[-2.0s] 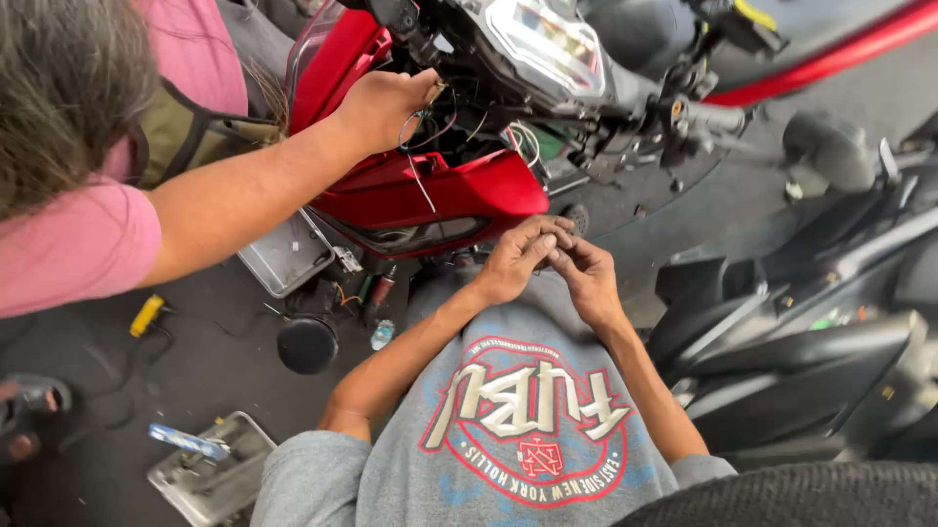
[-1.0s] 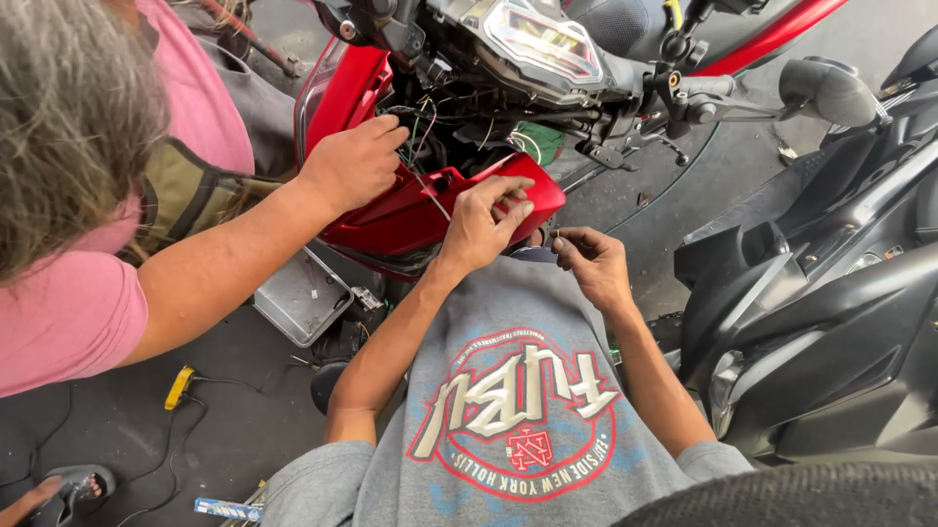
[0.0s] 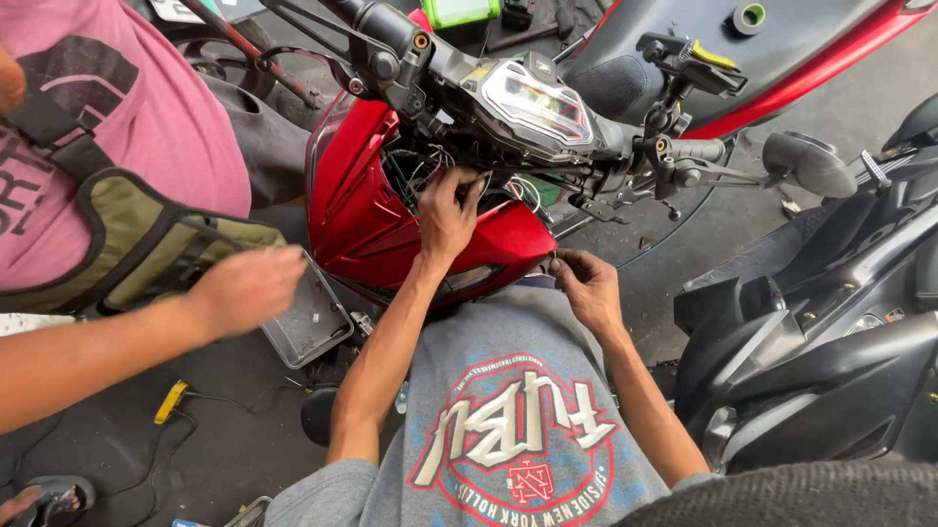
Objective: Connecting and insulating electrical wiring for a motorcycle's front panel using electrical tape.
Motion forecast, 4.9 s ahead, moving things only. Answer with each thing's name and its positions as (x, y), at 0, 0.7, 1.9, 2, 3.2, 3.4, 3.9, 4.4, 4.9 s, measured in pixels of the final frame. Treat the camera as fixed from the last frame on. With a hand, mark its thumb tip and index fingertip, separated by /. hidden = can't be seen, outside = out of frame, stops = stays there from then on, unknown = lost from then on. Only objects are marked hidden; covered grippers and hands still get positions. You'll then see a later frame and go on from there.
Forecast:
yellowish harness wires: (466, 168) (481, 200) (477, 178) stops
thin black lead wire: (553, 259) (499, 207) (493, 206) (493, 207) (490, 219) (490, 218) (489, 216) (495, 223) (491, 211)
left hand: (480, 183)/(477, 182) (482, 206)/(488, 204) (483, 206)/(488, 196) (483, 209)/(490, 201) (481, 217)/(486, 215) (483, 217)/(487, 215) (481, 216)/(484, 214) (487, 218)/(491, 218) (485, 214)/(486, 212)
right hand: (552, 261)/(553, 255) (503, 212)/(500, 203) (494, 211)/(494, 208) (492, 210)/(493, 211) (492, 229)/(490, 219) (492, 228)/(491, 223) (490, 224)/(492, 205) (499, 222)/(497, 228) (498, 217)/(494, 212)

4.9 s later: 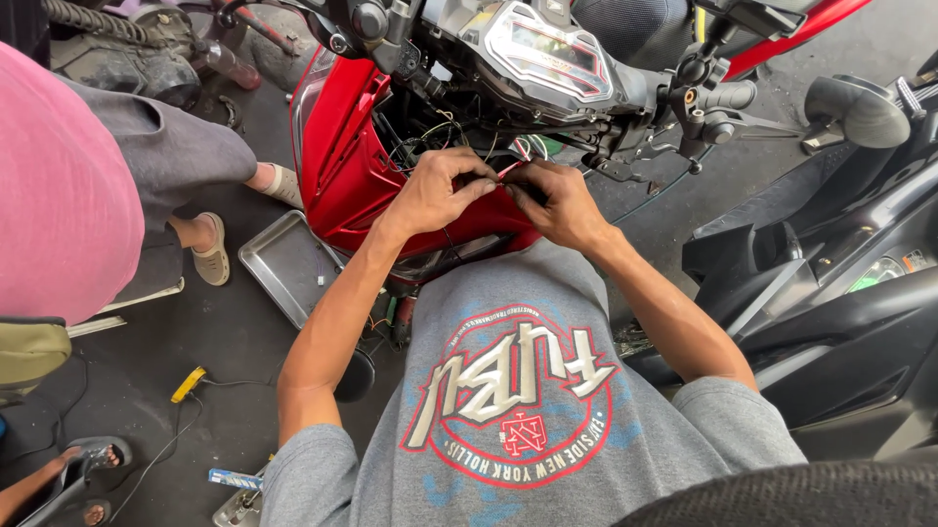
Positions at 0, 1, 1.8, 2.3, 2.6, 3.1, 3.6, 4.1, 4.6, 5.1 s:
black electrical tape roll: hidden hidden hidden hidden outside outside outside (669, 61) (477, 246) (429, 216)
yellowish harness wires: (488, 152) (490, 150) (490, 152) (463, 172) (436, 156) (434, 173) (444, 164) (434, 170) (434, 173) (427, 169)
thin black lead wire: (500, 180) (505, 185) (515, 198) (485, 233) hidden hidden hidden hidden (443, 252) (435, 246)
left hand: (493, 184)/(494, 182) (499, 186)/(498, 180) (502, 194)/(514, 198) (471, 202)/(474, 203) (423, 201)/(432, 203) (423, 213)/(424, 216) (430, 212)/(432, 204) (430, 210)/(423, 207) (428, 223)/(430, 204) (414, 228)/(406, 198)
right hand: (507, 186)/(502, 181) (517, 184)/(525, 197) (523, 199)/(526, 210) (492, 253)/(484, 244) (678, 204)/(673, 207) outside outside outside (497, 250)/(483, 240) (444, 220)/(440, 217)

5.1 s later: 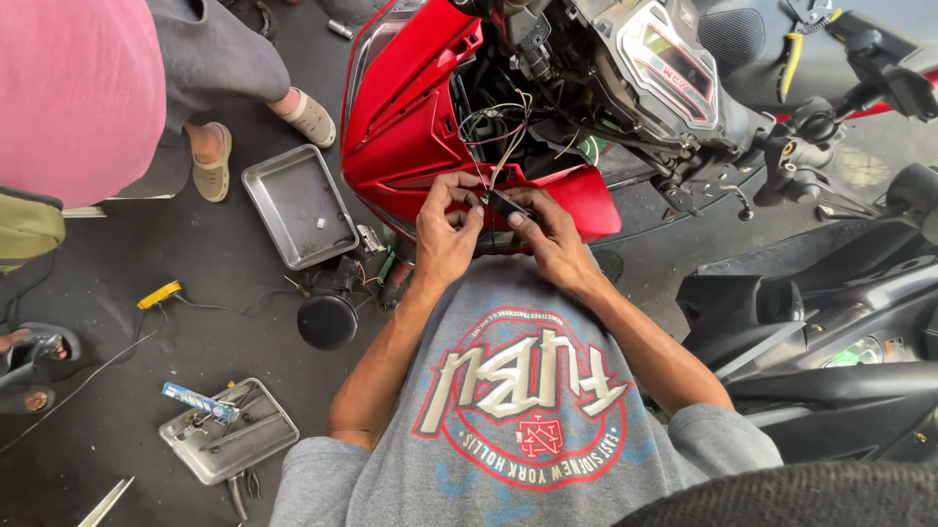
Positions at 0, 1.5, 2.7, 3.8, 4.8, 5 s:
black electrical tape roll: (506, 206) (500, 183) (495, 206) (461, 155) (487, 203) (494, 199)
left hand: (474, 210)/(476, 178) (466, 196)/(460, 193) (462, 196)/(460, 192) (465, 187)/(465, 187) (467, 188)/(470, 185) (473, 185)/(476, 181)
right hand: (513, 212)/(505, 206) (543, 178)/(487, 133) (484, 170)/(474, 136) (460, 187)/(474, 155) (522, 196)/(499, 137) (483, 206)/(504, 137)

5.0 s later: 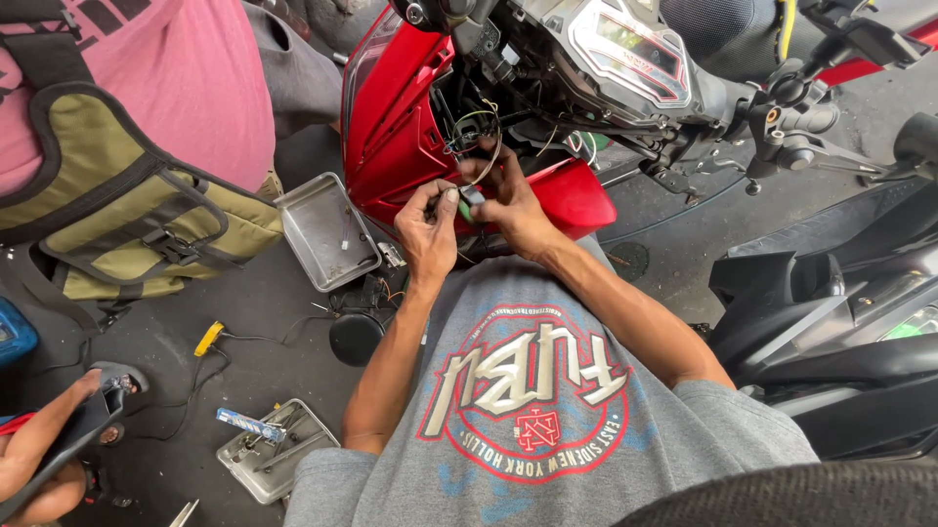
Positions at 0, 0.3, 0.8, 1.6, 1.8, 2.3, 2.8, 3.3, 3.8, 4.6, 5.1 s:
black electrical tape roll: (472, 203) (453, 165) (453, 178) (458, 191) (457, 188) (444, 175) (465, 206) (484, 209) (462, 171) (468, 214) (483, 214)
yellowish harness wires: (487, 165) (483, 157) (477, 164) (482, 160) (487, 164) (487, 159) (495, 149) (498, 144) (493, 144) (493, 147) (504, 141)
left hand: (453, 192)/(456, 188) (452, 198)/(456, 196) (445, 201)/(449, 198) (451, 205)/(452, 203) (457, 205)/(457, 213) (463, 179)/(440, 177) (483, 237)/(490, 231) (485, 248)/(484, 189) (473, 194)/(444, 136) (489, 237)/(491, 225) (496, 251)/(490, 241)
right hand: (466, 212)/(480, 143) (462, 192)/(470, 148) (453, 205)/(471, 147) (461, 214)/(460, 172) (467, 202)/(467, 175) (487, 189)/(480, 169) (478, 191)/(489, 199) (487, 193)/(504, 194) (477, 196)/(482, 198) (483, 198)/(496, 204) (490, 195)/(502, 197)

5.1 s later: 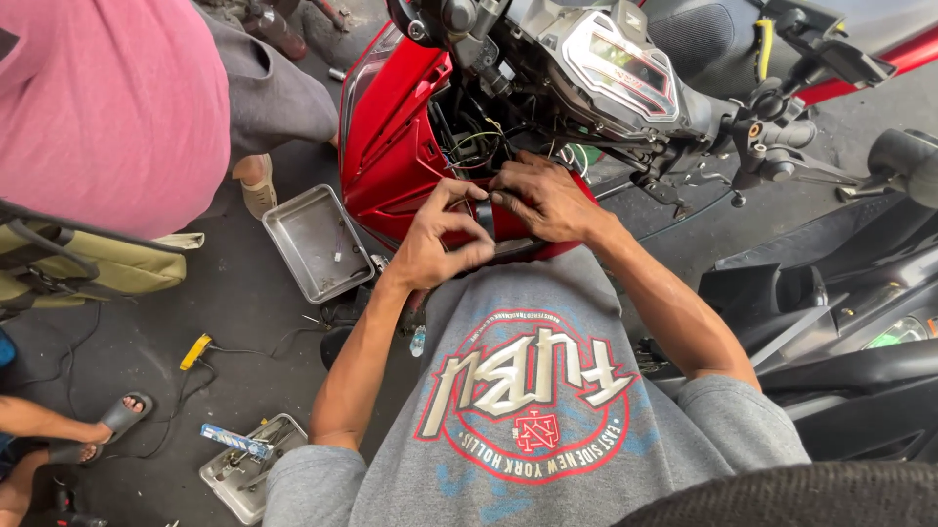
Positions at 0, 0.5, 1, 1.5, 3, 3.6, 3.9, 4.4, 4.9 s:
black electrical tape roll: (482, 217) (481, 192) (474, 192) (465, 170) (467, 183) (476, 233) (475, 189) (474, 200) (495, 230)
left hand: (496, 252)/(490, 244) (487, 223)/(485, 155) (487, 213)/(479, 152) (486, 182)/(467, 149) (482, 230)/(459, 150) (484, 263)/(487, 257) (454, 192)/(462, 159) (484, 228)/(467, 166) (476, 245)/(487, 200)
right hand: (490, 198)/(501, 201) (488, 208)/(504, 210) (490, 203)/(489, 205) (483, 215)/(495, 204) (482, 214)/(491, 213) (485, 205)/(493, 211) (478, 217)/(495, 222) (485, 212)/(492, 212) (496, 212)/(501, 212)

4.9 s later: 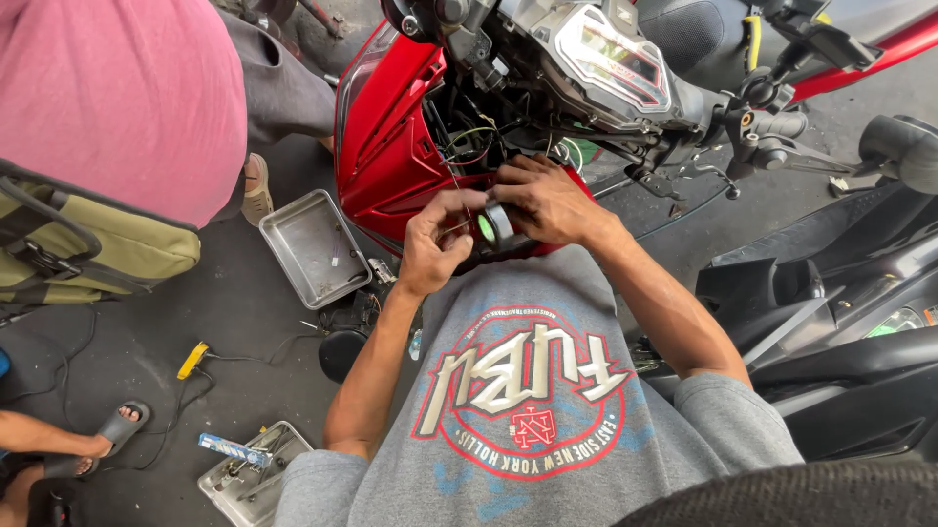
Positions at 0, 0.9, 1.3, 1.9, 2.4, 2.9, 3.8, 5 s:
black electrical tape roll: (492, 225) (518, 224) (503, 270) (500, 239) (540, 207) (518, 201) (516, 207) hidden
yellowish harness wires: (494, 142) (497, 173) (491, 170) (486, 164) (517, 143) (507, 132) (508, 137) (474, 123)
thin black lead wire: hidden hidden hidden (476, 219) (476, 212) (466, 207) (465, 201) hidden
left hand: (474, 240)/(485, 195) (503, 221)/(499, 212) (488, 224)/(493, 230) (471, 226)/(479, 235) (468, 144)/(459, 143) (467, 124)/(450, 119) (454, 174)/(454, 130) (420, 161)/(432, 142)
right hand: (494, 207)/(499, 207) (501, 236)/(501, 210) (492, 259)/(505, 264) (480, 190)/(475, 193) (532, 166)/(525, 168) (510, 155)/(496, 161) (510, 161)/(501, 166) (462, 146)/(458, 129)

